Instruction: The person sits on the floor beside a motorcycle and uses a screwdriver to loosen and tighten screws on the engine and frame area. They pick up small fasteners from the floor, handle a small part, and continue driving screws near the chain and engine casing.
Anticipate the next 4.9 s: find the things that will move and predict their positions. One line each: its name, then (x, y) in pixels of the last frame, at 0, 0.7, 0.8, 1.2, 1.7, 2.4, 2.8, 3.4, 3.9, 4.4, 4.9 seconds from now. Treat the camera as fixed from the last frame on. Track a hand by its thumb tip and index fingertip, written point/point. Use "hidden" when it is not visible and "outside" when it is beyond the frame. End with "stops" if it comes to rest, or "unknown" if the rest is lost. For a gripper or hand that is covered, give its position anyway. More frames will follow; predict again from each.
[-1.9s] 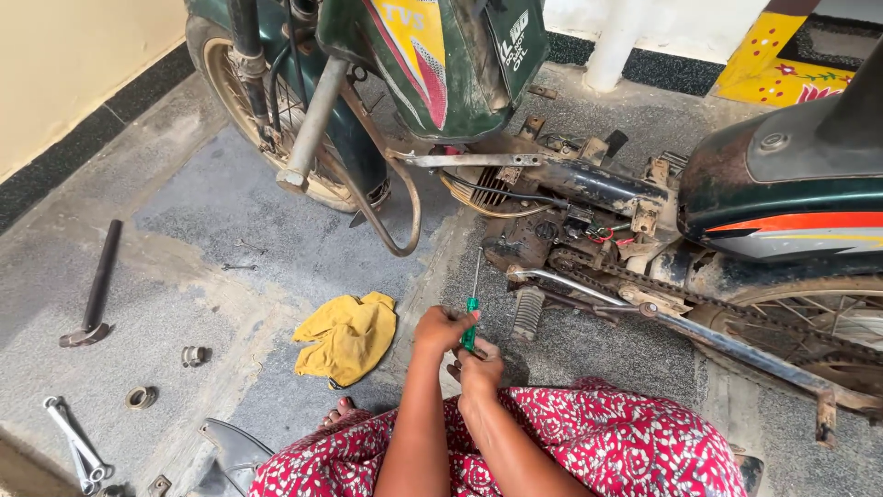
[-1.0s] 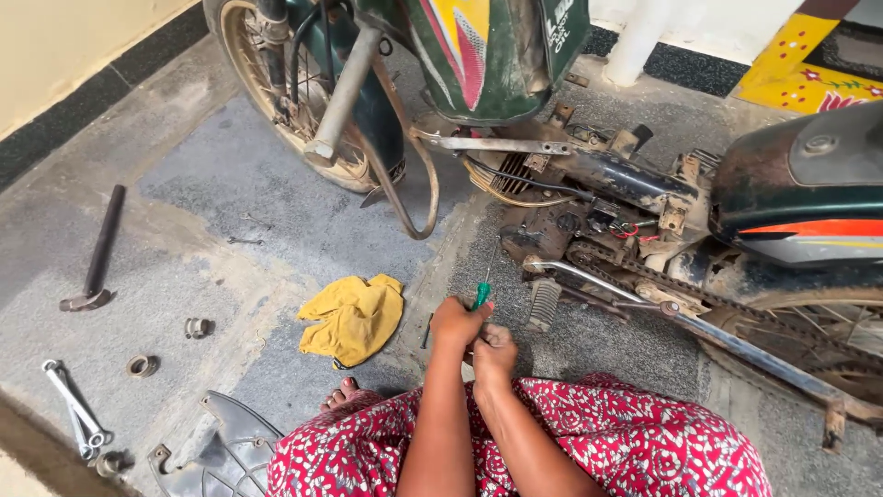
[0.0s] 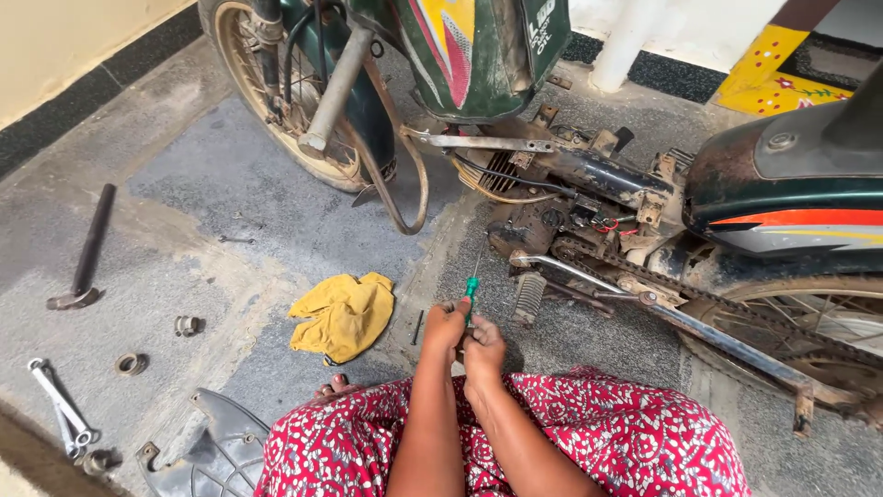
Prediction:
left hand: (469, 299)/(471, 311) (492, 301)/(480, 313) (492, 306)/(483, 318) (473, 298)/(483, 312) (482, 302)/(476, 321) (490, 299)/(479, 322) (474, 297)/(482, 316) (476, 295)/(481, 314) (476, 294)/(478, 310) (467, 290)/(472, 310) (466, 294)/(481, 305)
right hand: (466, 337)/(474, 315) (479, 327)/(489, 317) (478, 327)/(487, 319) (481, 321)/(466, 326) (472, 329)/(481, 321) (476, 329)/(484, 320) (487, 326)/(479, 320) (491, 320)/(481, 321) (483, 319)/(484, 317) (471, 318)/(478, 309) (475, 321)/(465, 325)

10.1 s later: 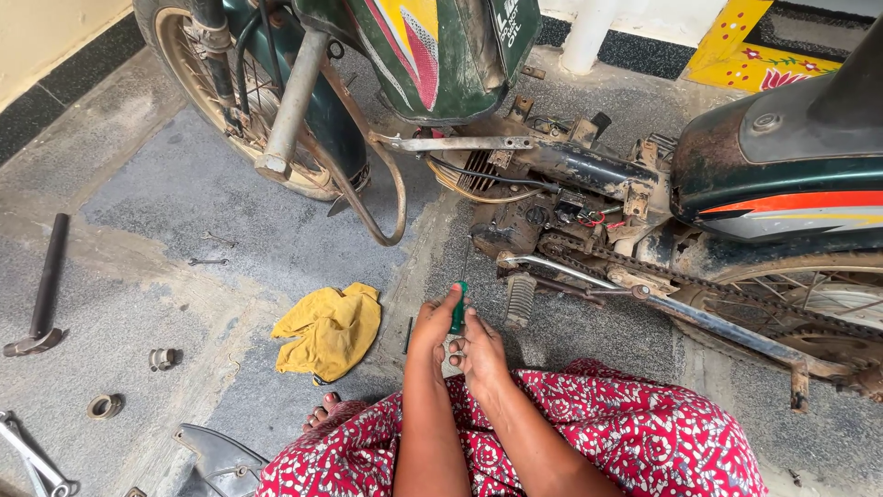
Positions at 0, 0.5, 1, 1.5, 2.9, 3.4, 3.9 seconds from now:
left hand: (458, 286)/(464, 303) (456, 286)/(461, 302) (455, 287)/(463, 302) (457, 289)/(460, 304) (443, 286)/(460, 303) stops
right hand: (468, 311)/(459, 319) (467, 311)/(459, 319) (457, 314)/(453, 323) (455, 315)/(453, 320) (450, 324)/(445, 322) stops

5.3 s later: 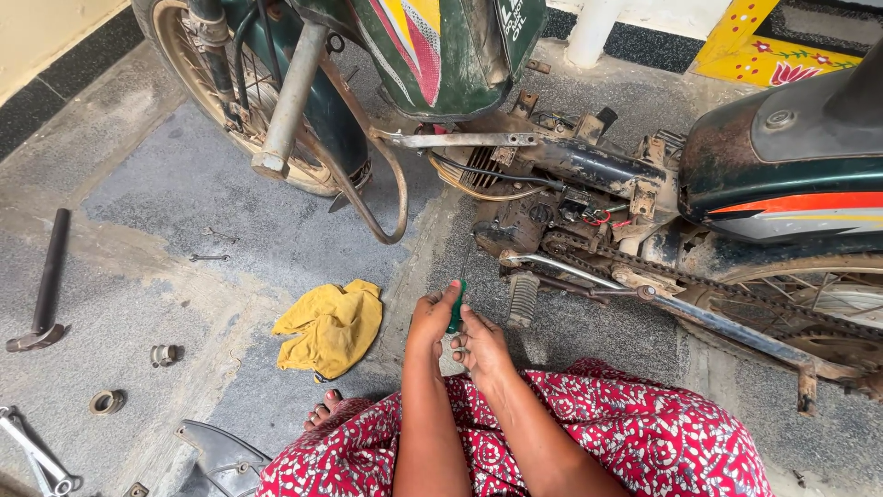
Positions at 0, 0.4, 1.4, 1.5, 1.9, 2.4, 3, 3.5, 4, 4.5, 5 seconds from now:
green-handled screwdriver: (461, 287) (455, 326) hidden hidden hidden (470, 326) (470, 328) (462, 329) (457, 333) (441, 324) (446, 313)
long dark screw: hidden hidden hidden hidden hidden hidden hidden hidden hidden (422, 265) (394, 320)
left hand: (458, 283)/(460, 302) (457, 283)/(463, 302) (462, 238)/(455, 235) (461, 236)/(455, 236) (459, 227)/(453, 238) (451, 228)/(449, 239) (455, 227)/(452, 243) (449, 240)/(445, 247) (444, 256)/(448, 267) (411, 282)/(414, 293) (385, 331)/(376, 342)
right hand: (460, 308)/(456, 316) (457, 312)/(454, 317) (455, 331)/(452, 335) (456, 329)/(454, 333) (459, 326)/(455, 327) (457, 326)/(458, 331) (456, 330)/(456, 329) (455, 330)/(456, 328) (447, 329)/(453, 325) (446, 328)/(454, 322) (452, 319)/(459, 313)

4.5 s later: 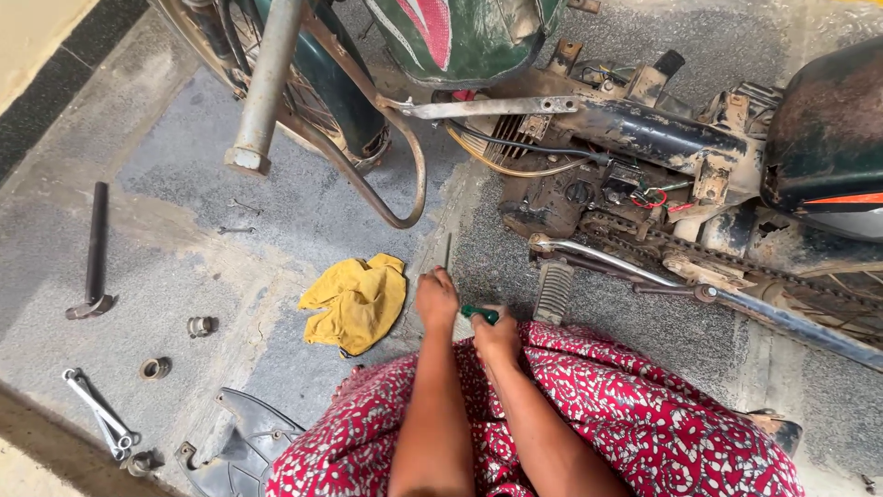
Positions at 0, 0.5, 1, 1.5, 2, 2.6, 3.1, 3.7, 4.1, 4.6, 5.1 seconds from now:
green-handled screwdriver: (469, 311) (474, 300) (473, 300) (478, 298) (487, 297) (496, 292) (542, 288) (583, 305) (590, 295) (577, 300) (570, 302)
long dark screw: (447, 253) (420, 304) (416, 298) (416, 297) (400, 307) stops
left hand: (438, 266)/(441, 276) (413, 312)/(405, 322) (411, 312)/(402, 320) (409, 310)/(404, 322) (444, 254)/(441, 260) (453, 277)/(454, 292) (441, 289)/(441, 296) (465, 303)/(453, 307) (535, 303)/(531, 311) (577, 304)/(582, 314) (572, 309)/(567, 317)
right hand: (474, 315)/(483, 308) (480, 307)/(488, 300) (482, 306)/(487, 299) (485, 308)/(491, 302) (496, 308)/(499, 303) (497, 306)/(501, 301) (540, 302)/(545, 298) (593, 321)/(586, 318) (591, 318)/(587, 305) (574, 332)/(572, 318) (560, 338)/(556, 335)

